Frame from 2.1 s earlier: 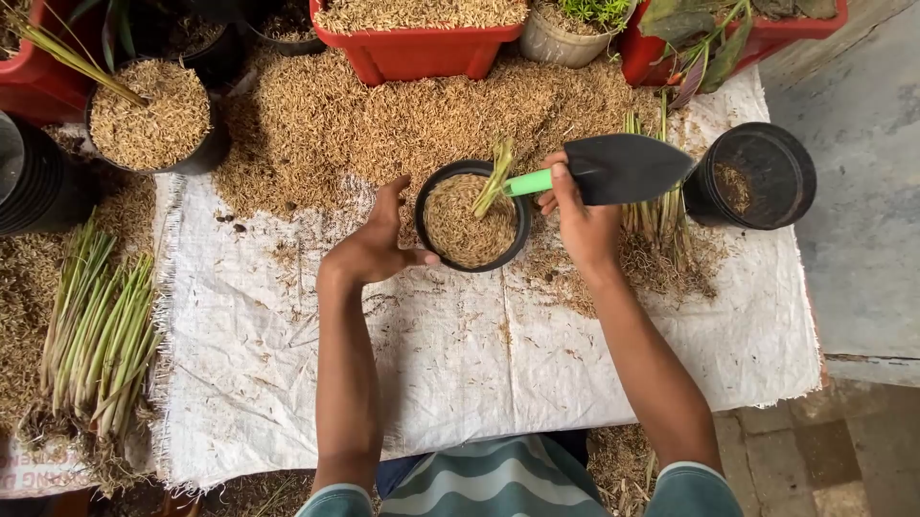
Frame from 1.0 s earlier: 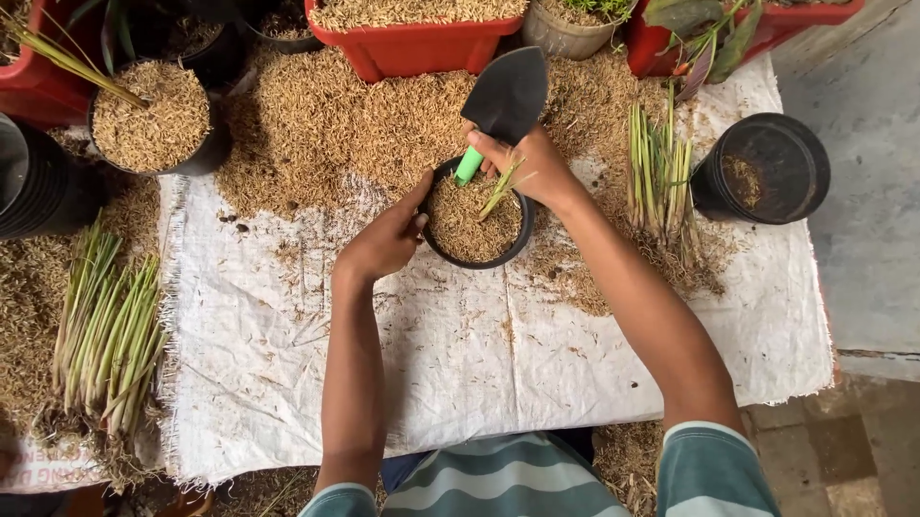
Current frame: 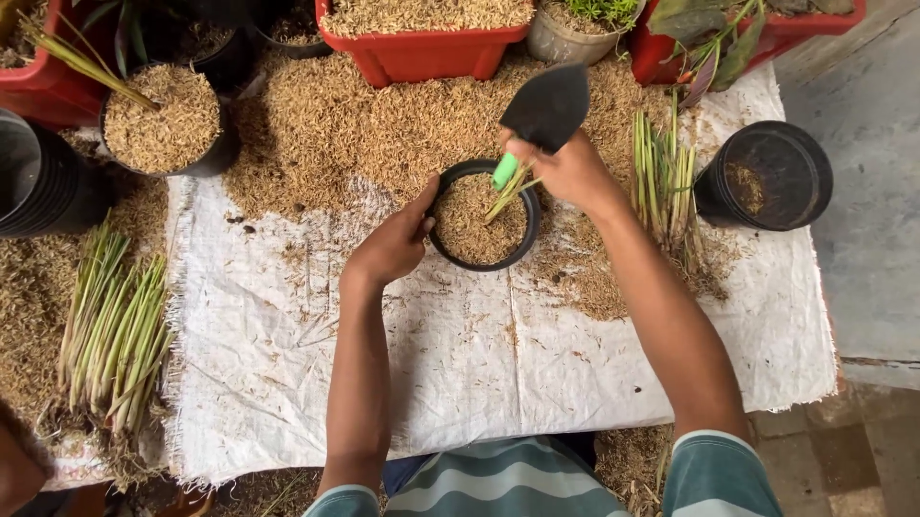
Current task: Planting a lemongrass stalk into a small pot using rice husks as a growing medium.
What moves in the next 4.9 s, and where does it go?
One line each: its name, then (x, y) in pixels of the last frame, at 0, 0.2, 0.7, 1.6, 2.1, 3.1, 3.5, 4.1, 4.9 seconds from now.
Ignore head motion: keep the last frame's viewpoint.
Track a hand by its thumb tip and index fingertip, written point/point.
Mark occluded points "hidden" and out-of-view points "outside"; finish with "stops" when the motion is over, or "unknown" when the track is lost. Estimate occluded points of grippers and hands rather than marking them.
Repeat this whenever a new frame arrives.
black trowel with green handle: (540, 121) (559, 124) (576, 185) (478, 239) (449, 231) (606, 217) (573, 111) (565, 157) (577, 212)
right hand: (501, 132)/(502, 130) (521, 135)/(519, 137) (541, 193)/(534, 196) (458, 226)/(446, 215) (436, 222)/(426, 206) (547, 221)/(540, 210) (604, 142)/(598, 112) (592, 190)/(588, 161) (604, 229)/(597, 210)

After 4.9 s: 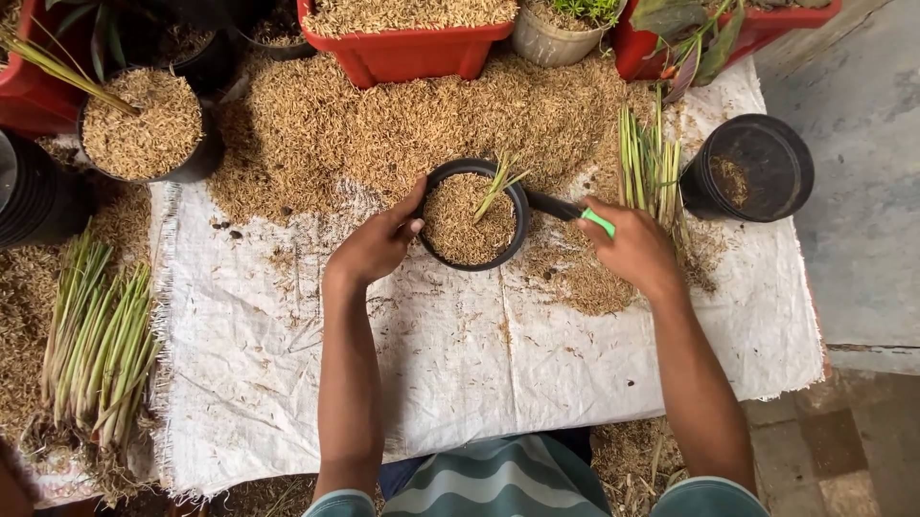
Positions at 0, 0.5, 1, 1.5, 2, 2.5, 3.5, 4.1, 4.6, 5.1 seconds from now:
black trowel with green handle: (565, 211) (552, 165) (584, 147) (590, 150) (598, 163) (556, 187) (527, 121) (517, 139) (549, 167) (578, 204)
right hand: (591, 227)/(584, 209) (573, 173)/(570, 155) (603, 186)/(601, 167) (577, 182)/(577, 174) (597, 184)/(583, 177) (556, 226)/(544, 212) (490, 148)/(493, 132) (480, 153)/(482, 143) (520, 178)/(519, 173) (529, 225)/(531, 210)

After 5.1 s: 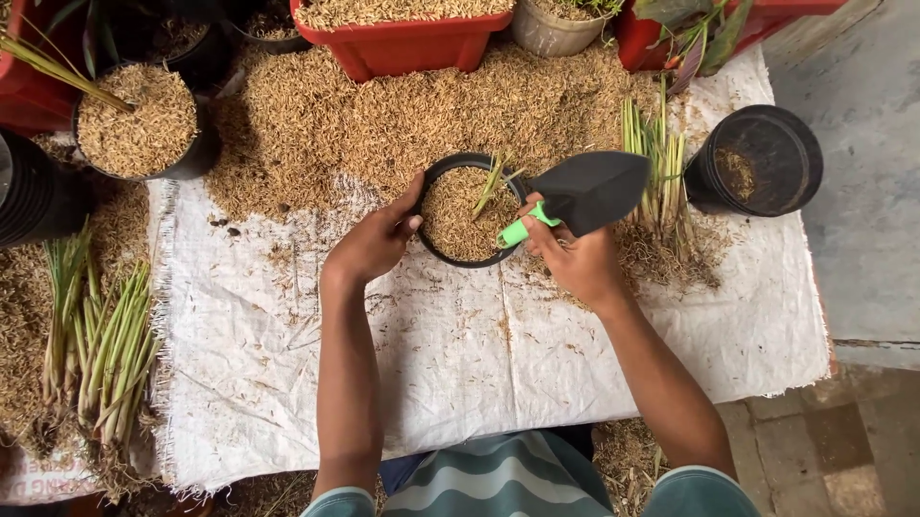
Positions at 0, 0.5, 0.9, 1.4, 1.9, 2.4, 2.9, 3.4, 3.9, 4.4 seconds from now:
black trowel with green handle: (578, 198) (546, 227) (561, 203) (543, 151) (538, 148) (553, 170) (534, 233) (502, 247) (521, 235) (575, 254)
right hand: (528, 220)/(530, 204) (508, 232)/(512, 212) (519, 203)/(524, 185) (502, 149)/(501, 139) (492, 167)/(494, 145) (508, 175)/(506, 166) (491, 238)/(494, 233) (469, 235)/(459, 229) (473, 242)/(472, 218) (551, 259)/(539, 274)

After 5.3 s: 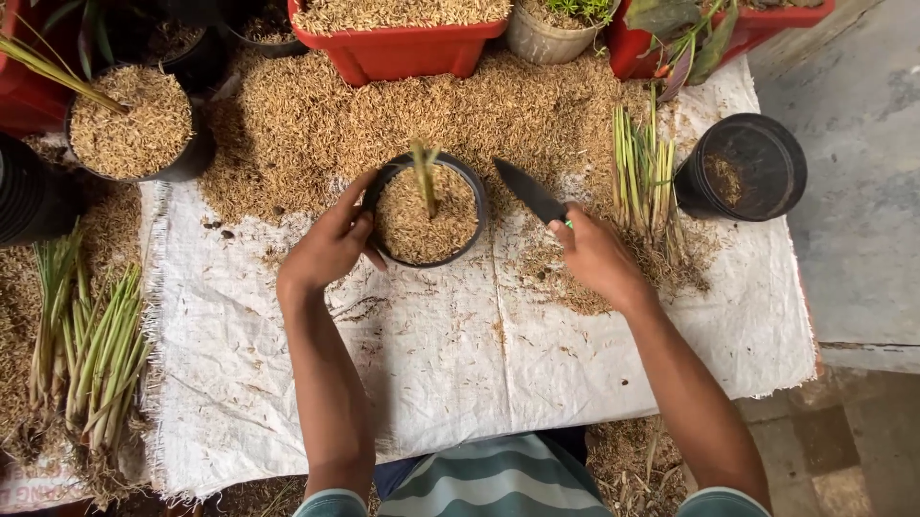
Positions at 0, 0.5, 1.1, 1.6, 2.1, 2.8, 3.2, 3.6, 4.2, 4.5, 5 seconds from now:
black trowel with green handle: (538, 200) (497, 171) (488, 227) (427, 143) (513, 115) (545, 129) (539, 168) (562, 159) (587, 163) (597, 148) (575, 159)
small black pot with husks and lemongrass stalk: (424, 210) (412, 224) (417, 254) (415, 238) (425, 230) (430, 215) (431, 212) (438, 207) stops
left hand: (369, 217)/(383, 170) (347, 228)/(367, 184) (349, 243)/(383, 204) (356, 237)/(385, 192) (379, 230)/(399, 188) (375, 220)/(389, 176) (379, 217)/(391, 173) (384, 220)/(389, 176) (386, 218)/(391, 176) (390, 218)/(393, 177) (394, 208)/(395, 171)
right hand: (563, 225)/(560, 225) (525, 185)/(530, 176) (500, 243)/(487, 224) (451, 185)/(455, 178) (529, 145)/(522, 161) (551, 163)/(552, 164) (555, 206)/(560, 201) (579, 205)/(580, 185) (588, 218)/(610, 198) (589, 203)/(607, 187) (557, 195)/(546, 196)

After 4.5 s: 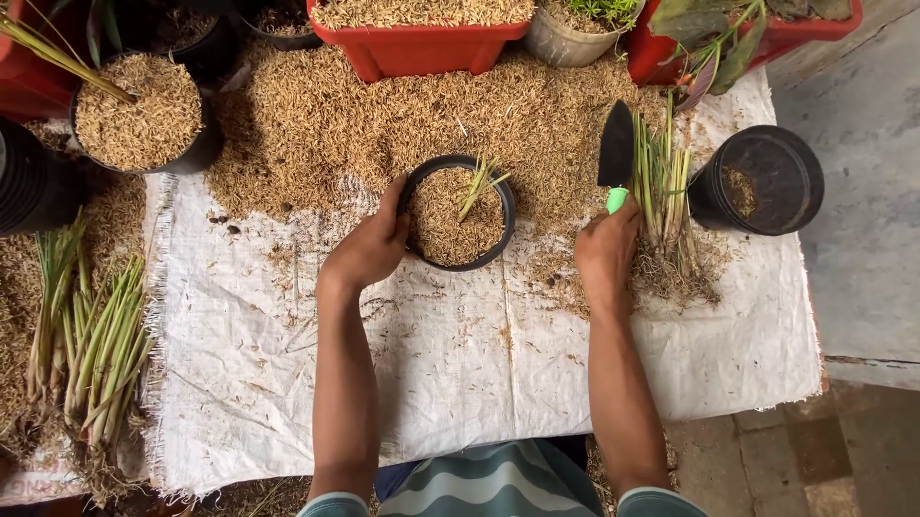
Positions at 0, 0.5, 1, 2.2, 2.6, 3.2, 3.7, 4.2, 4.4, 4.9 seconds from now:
black trowel with green handle: (617, 158) (595, 168) (557, 170) (490, 176) (530, 149) (534, 180) (520, 109) (491, 127) (517, 121) (540, 148)
left hand: (407, 221)/(411, 179) (412, 211)/(414, 173) (400, 197)/(402, 172) (467, 275)/(419, 167) (466, 279)/(421, 169) stops
right hand: (606, 213)/(625, 197) (575, 204)/(563, 203) (559, 217)/(544, 205) (517, 227)/(523, 190) (535, 217)/(524, 193) (486, 183)/(488, 171) (459, 135)/(458, 132) (474, 158)/(473, 161) (486, 144)/(483, 146) (504, 167)/(502, 168)

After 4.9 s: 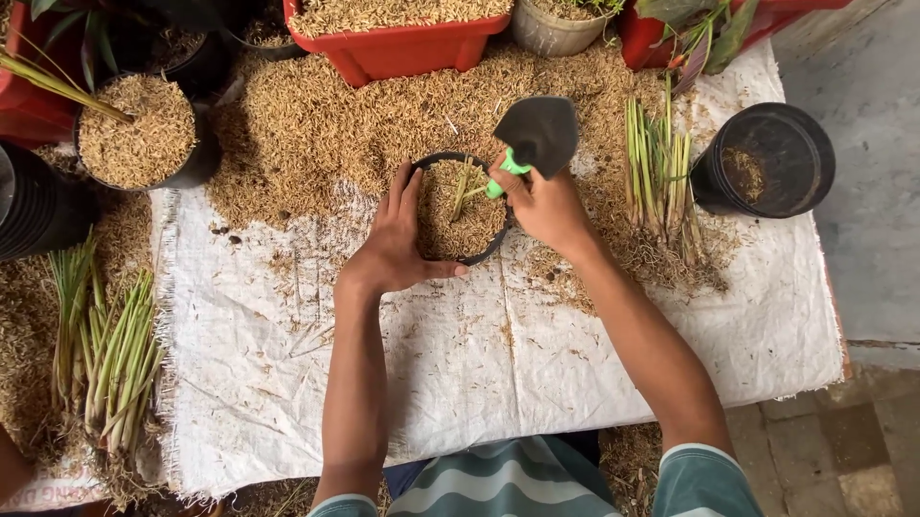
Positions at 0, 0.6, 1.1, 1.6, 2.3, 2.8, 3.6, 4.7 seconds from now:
black trowel with green handle: (532, 144) (537, 179) (516, 180) (521, 155) (498, 113) (442, 118) (480, 111) (536, 163)
right hand: (496, 165)/(495, 166) (499, 198)/(494, 197) (479, 203)/(476, 195) (476, 181)/(474, 175) (460, 145)/(457, 145) (431, 151)/(427, 147) (466, 146)/(461, 144) (497, 192)/(497, 187)

